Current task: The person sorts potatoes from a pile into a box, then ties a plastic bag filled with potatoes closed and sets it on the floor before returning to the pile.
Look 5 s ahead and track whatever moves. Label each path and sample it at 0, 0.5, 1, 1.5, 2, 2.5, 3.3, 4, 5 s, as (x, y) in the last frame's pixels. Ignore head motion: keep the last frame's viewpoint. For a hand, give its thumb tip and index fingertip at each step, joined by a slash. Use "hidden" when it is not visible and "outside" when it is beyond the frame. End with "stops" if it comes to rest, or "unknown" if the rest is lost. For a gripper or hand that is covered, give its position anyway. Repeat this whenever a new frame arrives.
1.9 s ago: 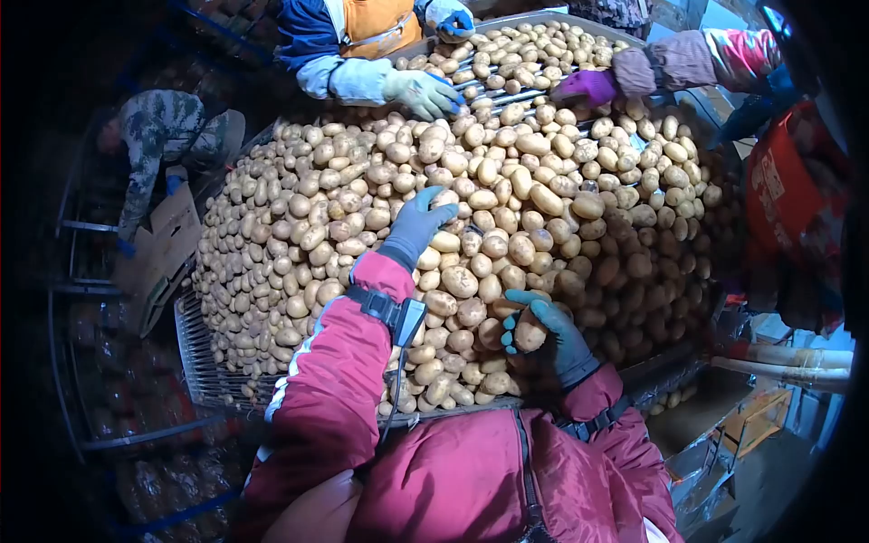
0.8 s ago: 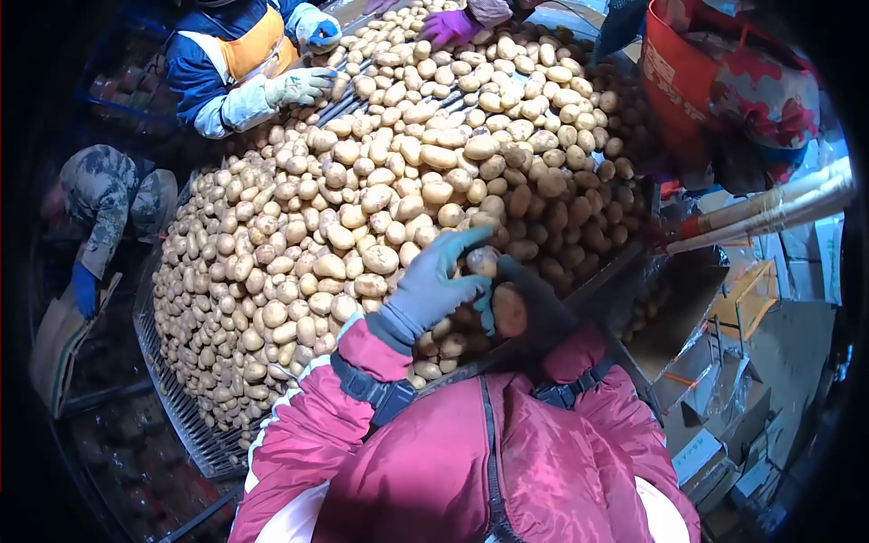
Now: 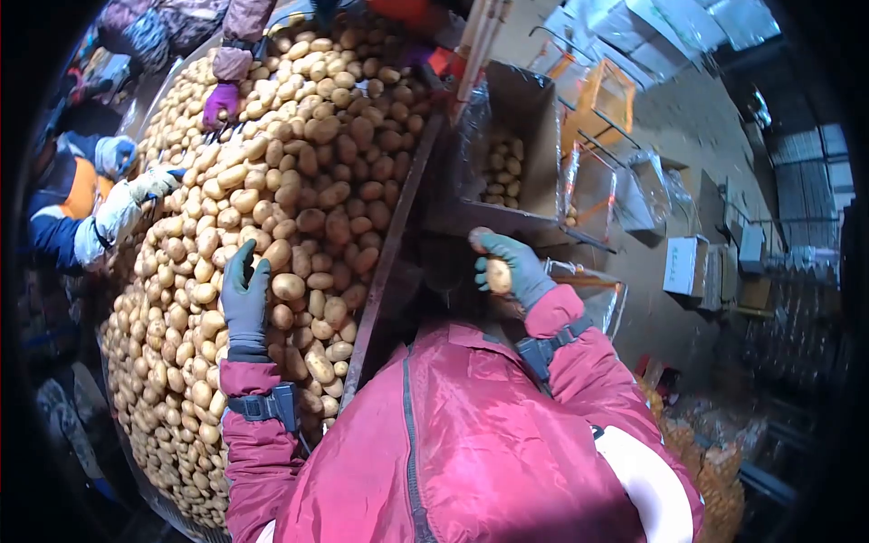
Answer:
oval potato: (498, 276) (534, 294) hidden hidden hidden hidden hidden hidden hidden
large pale potato: hidden hidden (287, 269) (253, 299) (247, 288) (302, 278) (311, 296) (307, 317) hidden
brownish oval potato: hidden hidden hidden (307, 126) (301, 218) (422, 255) (527, 225) (358, 310) (331, 296)
left hand: (265, 264)/(253, 244) (302, 256)/(295, 238) (297, 266)/(290, 250) (239, 287)/(250, 274) (220, 275)/(245, 258) (271, 258)/(303, 246) (278, 276)/(311, 264) (287, 301)/(304, 284) (229, 269)/(217, 266)
right hand: (487, 241)/(478, 245) (523, 260)/(518, 270) (328, 202)/(325, 193) (294, 109)/(290, 108) (281, 197)/(269, 213) (415, 197)/(384, 248) (529, 180)/(509, 209) (337, 285)/(327, 294) (307, 279)/(297, 289)

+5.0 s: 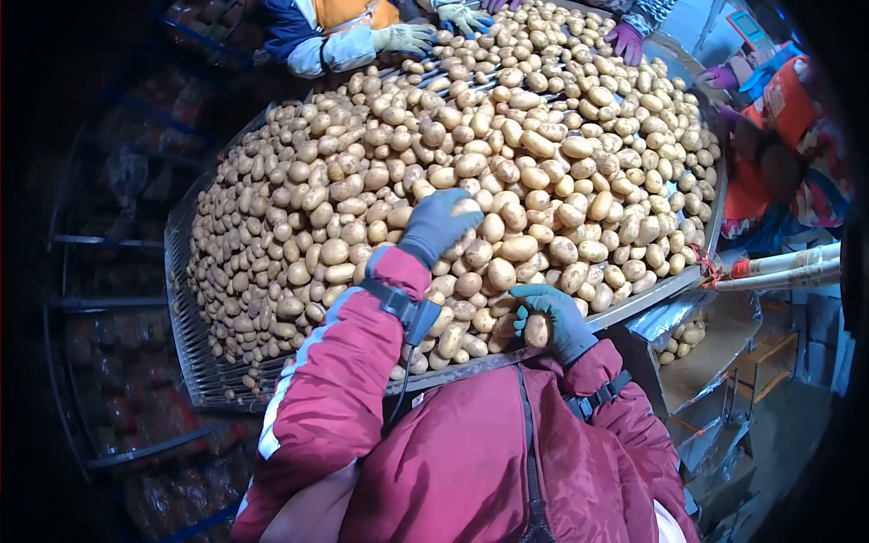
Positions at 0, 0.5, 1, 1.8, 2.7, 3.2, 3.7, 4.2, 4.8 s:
brownish oval potato: (536, 330) (533, 343) (628, 383) (545, 345) (637, 383) (662, 443) hidden hidden hidden
pale potato: (466, 212) (510, 281) (643, 350) hidden hidden hidden hidden hidden hidden
pale potato: hidden hidden hidden (535, 289) (656, 349) hidden hidden hidden hidden
left hand: (480, 215)/(467, 195) (513, 258)/(532, 254) (537, 300)/(550, 289) (528, 276)/(540, 265) (668, 306)/(666, 306) (598, 304)/(602, 300) (501, 217)/(506, 204) (530, 239)/(541, 213) (476, 167)/(468, 146)
right hand: (535, 301)/(517, 294) (533, 290)/(512, 289) (668, 353)/(635, 345) (552, 298)/(531, 297) (660, 355)/(634, 359) (683, 428)/(674, 416) (712, 430)/(719, 424) (629, 275)/(622, 266) (556, 227)/(544, 225)

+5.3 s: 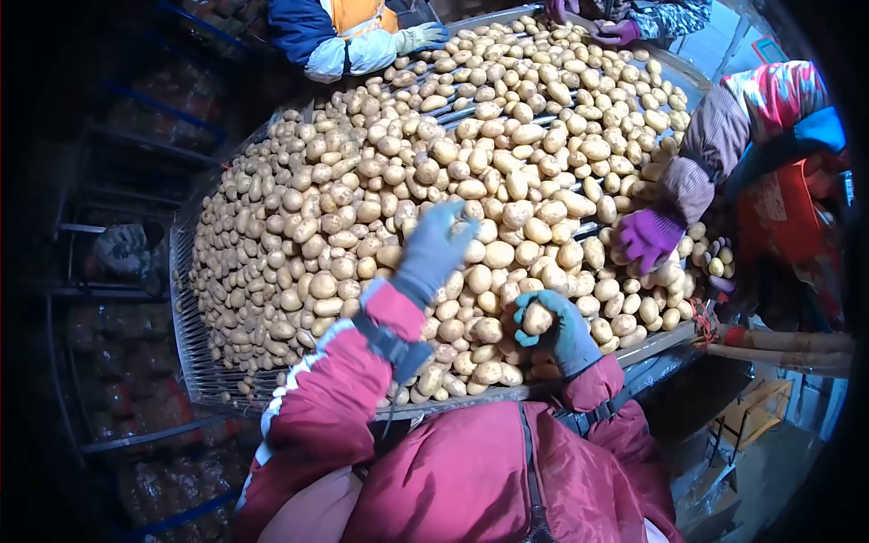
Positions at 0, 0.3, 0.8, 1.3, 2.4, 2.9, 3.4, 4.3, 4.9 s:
oval potato: (538, 318) (532, 331) (528, 331) (496, 336) (460, 361) (456, 381) (461, 437) hidden hidden
yellow potato: hidden hidden (480, 223) (454, 264) hidden hidden hidden hidden hidden
yellow potato: hidden hidden hidden hidden (326, 279) (419, 364) (446, 405) hidden hidden
left hand: (478, 229)/(465, 207) (450, 150)/(440, 126) (475, 199)/(481, 204) (436, 244)/(444, 243) (336, 286)/(321, 261) (426, 381)/(425, 341) (438, 404)/(454, 369) (346, 297)/(353, 283) (405, 327)/(390, 291)
right hand: (546, 295)/(523, 301) (528, 312)/(518, 318) (517, 310)/(505, 304) (490, 289)/(463, 301) (454, 318)/(434, 336) (449, 342)/(439, 338) (458, 417)/(446, 385) (655, 417)/(666, 391) (466, 330)/(452, 331)

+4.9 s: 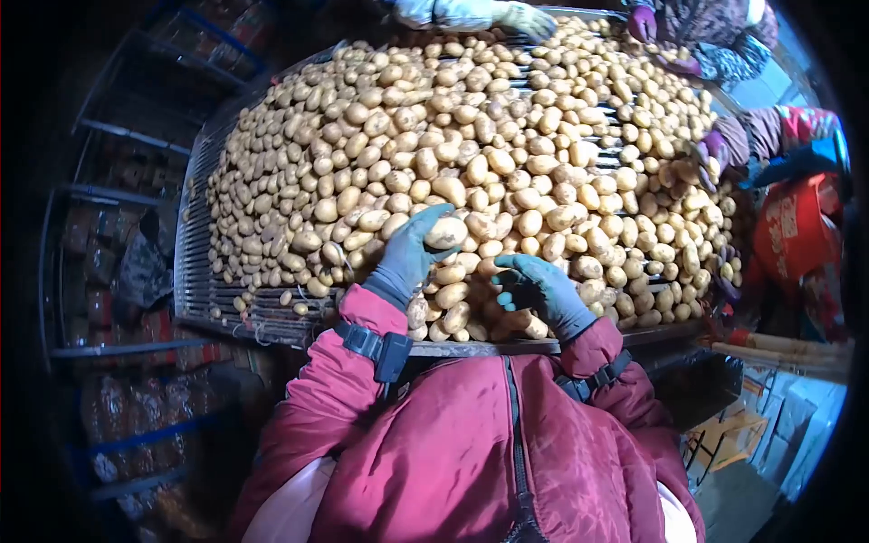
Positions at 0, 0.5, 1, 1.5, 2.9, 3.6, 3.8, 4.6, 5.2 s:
pale oval potato: (445, 233) (498, 273) hidden hidden hidden hidden hidden hidden hidden
oblong potato: hidden (371, 219) (497, 267) (497, 296) (522, 315) (594, 397) (591, 456) hidden hidden
left hand: (459, 249)/(452, 210) (368, 226)/(364, 210) (486, 269)/(494, 252) (493, 277)/(500, 270) (415, 216)/(414, 195) (433, 293)/(454, 263) (430, 284)/(459, 259) (440, 262)/(452, 238) (486, 236)/(475, 188)
right hand: (522, 261)/(503, 263) (502, 248)/(486, 257) (521, 248)/(486, 270) (510, 274)/(481, 289) (522, 287)/(502, 290) (610, 387)/(600, 378) (601, 450)/(604, 446) (569, 399)/(576, 387) (476, 312)/(467, 285)

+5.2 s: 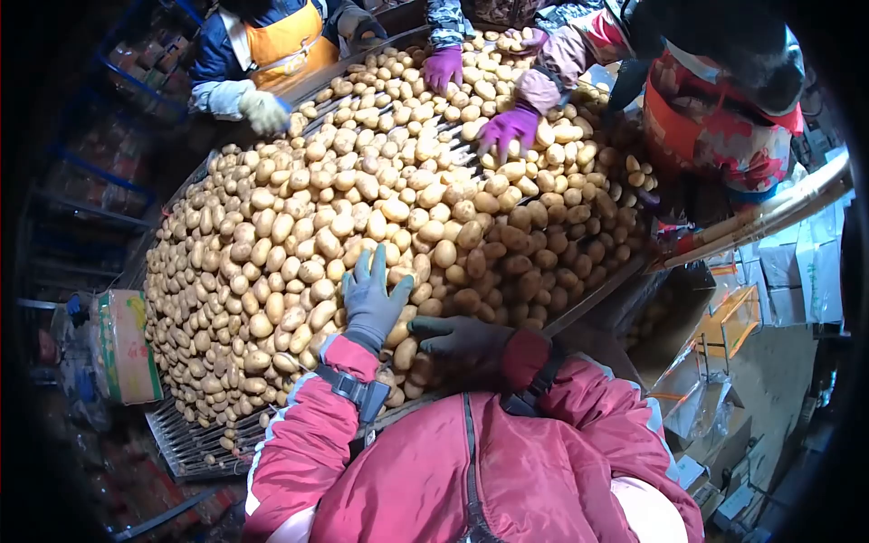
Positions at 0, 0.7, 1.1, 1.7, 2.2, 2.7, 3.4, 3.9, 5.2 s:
oblong potato: hidden hidden hidden (538, 154) (570, 194) (510, 259) (595, 309) hidden hidden
pale oval potato: hidden hidden hidden hidden (472, 185) (463, 253) hidden hidden hidden
left hand: (410, 284)/(380, 246) (510, 198)/(477, 169) (416, 241)/(403, 218) (413, 248)/(402, 226) (478, 193)/(470, 176) (456, 248)/(465, 233) (509, 318)/(512, 293) (393, 226)/(379, 200) (384, 270)/(399, 268)
right hand: (434, 357)/(415, 337) (499, 268)/(488, 258) (561, 168)/(558, 160) (535, 140)/(543, 132) (582, 180)/(558, 181) (521, 237)/(492, 242) (614, 301)/(594, 294) (631, 265)/(621, 258) (469, 211)/(469, 207)

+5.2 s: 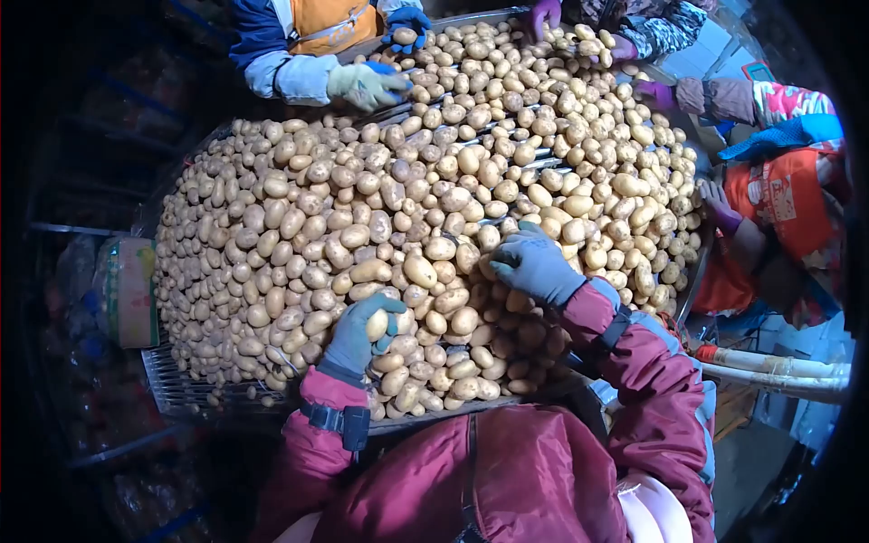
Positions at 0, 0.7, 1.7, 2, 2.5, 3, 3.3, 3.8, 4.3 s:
small yellow potato: (376, 323) (381, 330) (392, 322) (415, 341) (413, 344) (400, 352) (378, 350) (405, 369) hidden
speckled potato: hidden hidden hidden (453, 301) (444, 309) (418, 326) (390, 324) (423, 347) (516, 398)
left hand: (387, 311)/(403, 311) (394, 315)/(406, 314) (402, 302)/(416, 297) (425, 311)/(437, 305) (426, 316)/(437, 312) (412, 316)/(435, 317) (396, 335)/(404, 309) (420, 342)/(430, 327) (518, 416)/(528, 374)
right hand: (496, 265)/(498, 258) (535, 256)/(546, 219) (465, 292)/(461, 270) (458, 299)/(452, 280) (444, 321)/(440, 298) (451, 285)/(457, 266) (461, 301)/(460, 290) (462, 326)/(435, 326) (534, 380)/(522, 363)

